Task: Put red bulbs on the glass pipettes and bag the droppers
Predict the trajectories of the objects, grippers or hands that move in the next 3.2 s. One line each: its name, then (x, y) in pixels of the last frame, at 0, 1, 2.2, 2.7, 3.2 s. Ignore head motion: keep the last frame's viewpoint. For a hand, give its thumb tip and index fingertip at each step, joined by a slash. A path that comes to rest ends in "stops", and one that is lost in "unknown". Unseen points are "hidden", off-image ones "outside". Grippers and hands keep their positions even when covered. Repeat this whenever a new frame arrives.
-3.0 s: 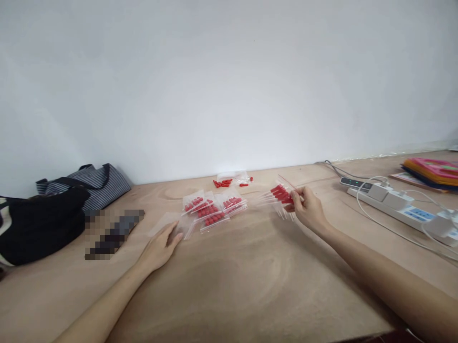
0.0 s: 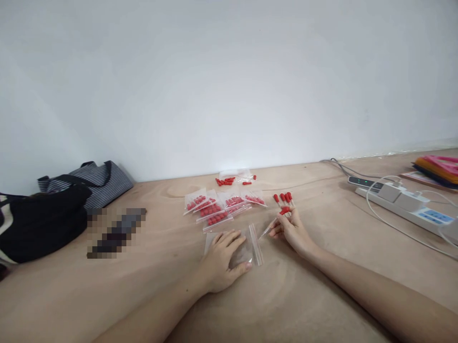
glass dropper with red bulb: (275, 221) (271, 225) (246, 249) (239, 246) (239, 246)
left hand: (249, 266)/(246, 239) (248, 266)/(246, 239) (249, 261)/(251, 238) (251, 262)/(250, 233) (230, 259)/(235, 241)
right hand: (275, 212)/(281, 213) (272, 216)/(276, 215) (261, 245)/(257, 243) (265, 217)/(267, 218) unknown

